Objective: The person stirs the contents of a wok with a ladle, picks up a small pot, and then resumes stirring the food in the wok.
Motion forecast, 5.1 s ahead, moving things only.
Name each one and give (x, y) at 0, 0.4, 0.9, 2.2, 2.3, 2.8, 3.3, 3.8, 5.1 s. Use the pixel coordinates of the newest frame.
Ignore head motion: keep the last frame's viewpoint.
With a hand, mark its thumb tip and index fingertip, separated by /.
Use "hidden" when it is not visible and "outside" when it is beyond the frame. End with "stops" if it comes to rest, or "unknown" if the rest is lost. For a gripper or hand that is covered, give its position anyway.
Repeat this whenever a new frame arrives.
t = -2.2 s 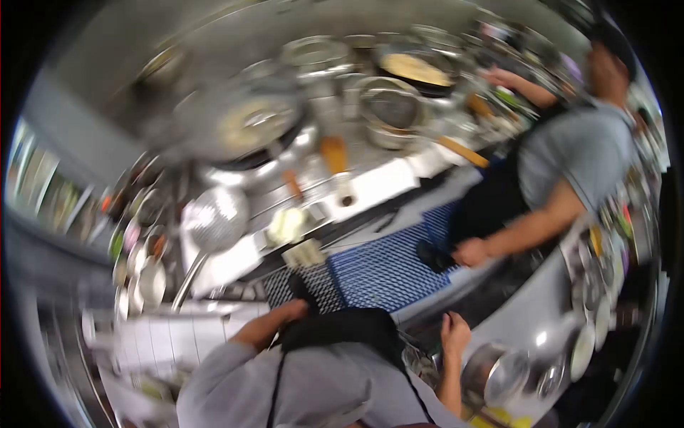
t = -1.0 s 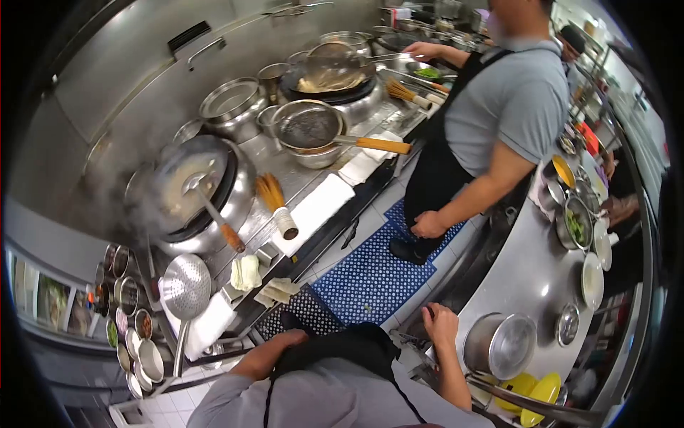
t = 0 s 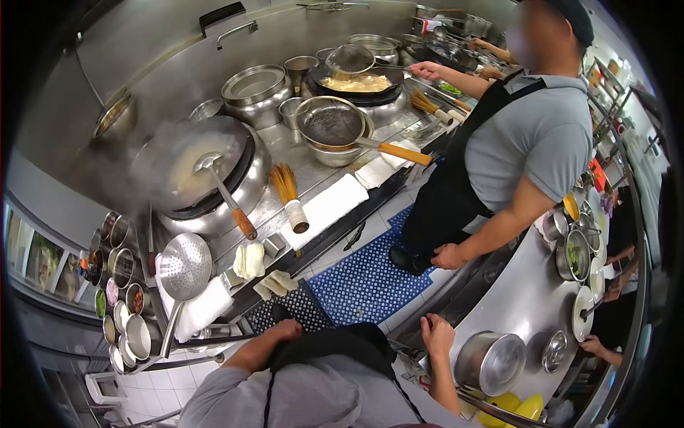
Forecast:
steel ladle with wooden handle: (226, 194) (226, 194) (219, 187) (208, 194) (208, 196) (213, 176) (191, 191) (186, 204) (199, 183)
left hand: (299, 335)/(298, 334) (292, 336)/(285, 336) (259, 340)/(258, 344) (246, 356)/(246, 356) (245, 355)/(244, 354) (235, 348)/(236, 347) (239, 364)/(241, 366) (236, 353)/(237, 353) (238, 361)/(240, 362)
right hand: (425, 319)/(430, 317) (344, 279)/(343, 275) (226, 206)/(228, 193) (215, 212)/(211, 194) (215, 213)/(212, 199) (212, 190)/(213, 186) (182, 191)/(183, 199) (181, 218)/(183, 215) (190, 189)/(191, 193)

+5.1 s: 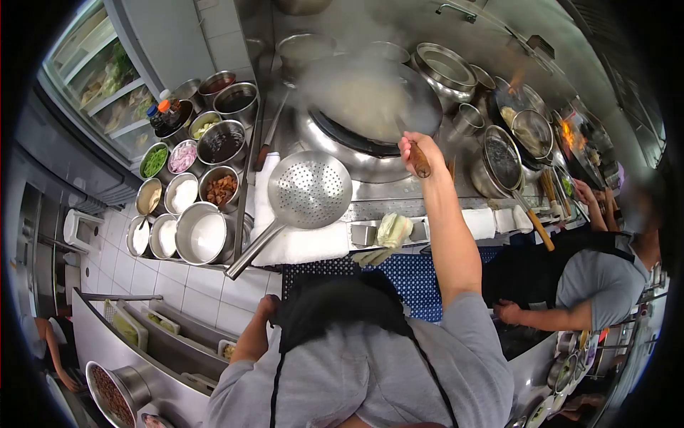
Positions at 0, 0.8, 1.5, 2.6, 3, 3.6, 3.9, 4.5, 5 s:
steel ladle with wooden handle: (406, 131) (408, 144) (412, 128) (432, 147) (415, 135) (389, 140) (403, 149) (404, 133) (395, 120)
right hand: (406, 133)/(405, 137) (411, 167)/(409, 152) (409, 139)/(410, 141) (438, 168)/(433, 163) (413, 141)/(414, 145) (394, 147)/(392, 145) (414, 170)/(410, 151) (411, 150)/(413, 148) (400, 134)/(402, 133)

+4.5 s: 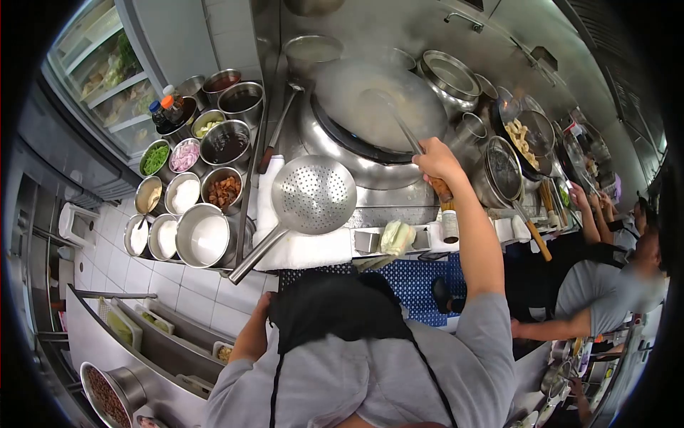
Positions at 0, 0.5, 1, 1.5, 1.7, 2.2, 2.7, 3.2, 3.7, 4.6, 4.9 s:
steel ladle with wooden handle: (414, 142) (405, 129) (419, 154) (434, 156) (423, 142) (399, 140) (436, 164) (463, 186) (475, 196) (417, 139) (407, 141)
left hand: (277, 295)/(280, 296) (276, 303)/(278, 302) (282, 295)/(280, 297) (281, 296)/(279, 296) (279, 295)/(279, 295) (275, 300)/(277, 301) (283, 293)/(281, 294) (283, 301)/(281, 301) (291, 302)/(288, 304) (286, 326)/(282, 326) (276, 305)/(273, 303)
right hand: (420, 160)/(421, 158) (410, 143)/(411, 142) (430, 177)/(422, 168) (441, 179)/(440, 172) (424, 156)/(424, 157) (407, 152)/(405, 149) (438, 197)/(444, 176) (457, 218)/(467, 201) (471, 233)/(479, 215) (425, 149)/(424, 151) (424, 144)/(409, 146)

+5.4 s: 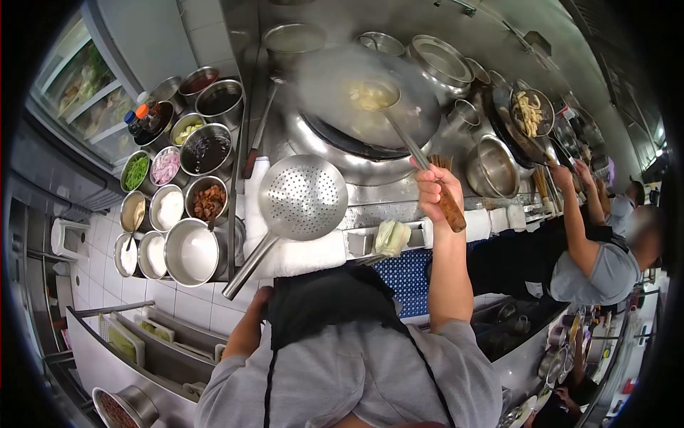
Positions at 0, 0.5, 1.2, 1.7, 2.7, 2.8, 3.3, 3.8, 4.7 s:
steel ladle with wooden handle: (413, 148) (429, 140) (419, 156) (423, 163) (420, 157) stops
left hand: (274, 292)/(273, 291) (272, 288)/(270, 288) (269, 292)/(267, 293) (272, 295)/(271, 295) (365, 334)/(354, 330) (367, 327)/(356, 326) (333, 279)/(326, 278) (380, 290)/(380, 295) (361, 316)/(355, 312)
right hand: (436, 167)/(414, 160) (441, 165)/(434, 153) (434, 188)/(434, 161) (451, 191)/(442, 186) (410, 335)/(404, 339) (415, 332)/(408, 337) (392, 371)/(388, 376) (404, 358)/(401, 359) (398, 376)/(395, 377)

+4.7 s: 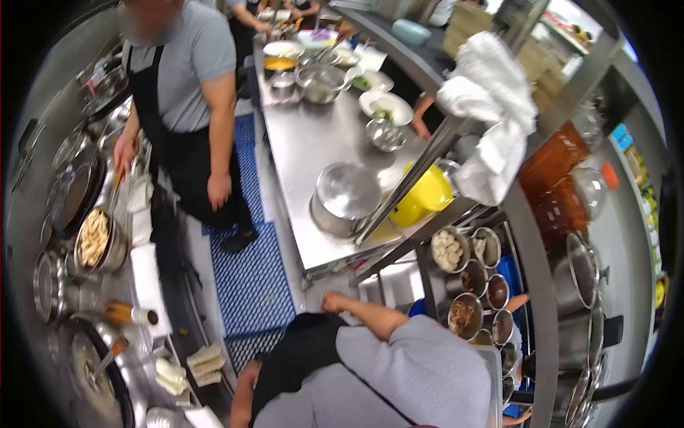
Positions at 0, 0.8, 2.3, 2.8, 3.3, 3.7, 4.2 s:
small steel pot: (345, 199) (322, 213) (214, 382) outside outside outside outside
left hand: (262, 363)/(260, 368) (301, 212)/(291, 205) (210, 427)/(167, 403) outside outside outside outside
right hand: (322, 309)/(324, 311) (317, 214)/(331, 191) (189, 341)/(186, 336) outside outside outside (111, 371)/(102, 368)

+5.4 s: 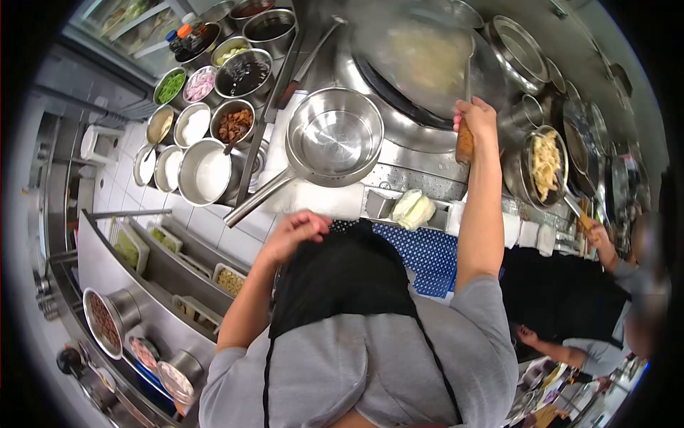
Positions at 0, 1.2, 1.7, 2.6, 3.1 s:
steel ladle with wooden handle: (467, 94) (458, 153) (462, 130) (465, 124) (465, 124)
left hand: (317, 223)/(322, 226) (295, 246)/(292, 248) (282, 250)/(280, 245) (316, 254)/(315, 252) (294, 290)/(290, 288)
right hand: (458, 102)/(459, 102) (459, 185)/(466, 158) (464, 152)/(475, 124) (338, 254)/(333, 256) (330, 260)/(331, 260)

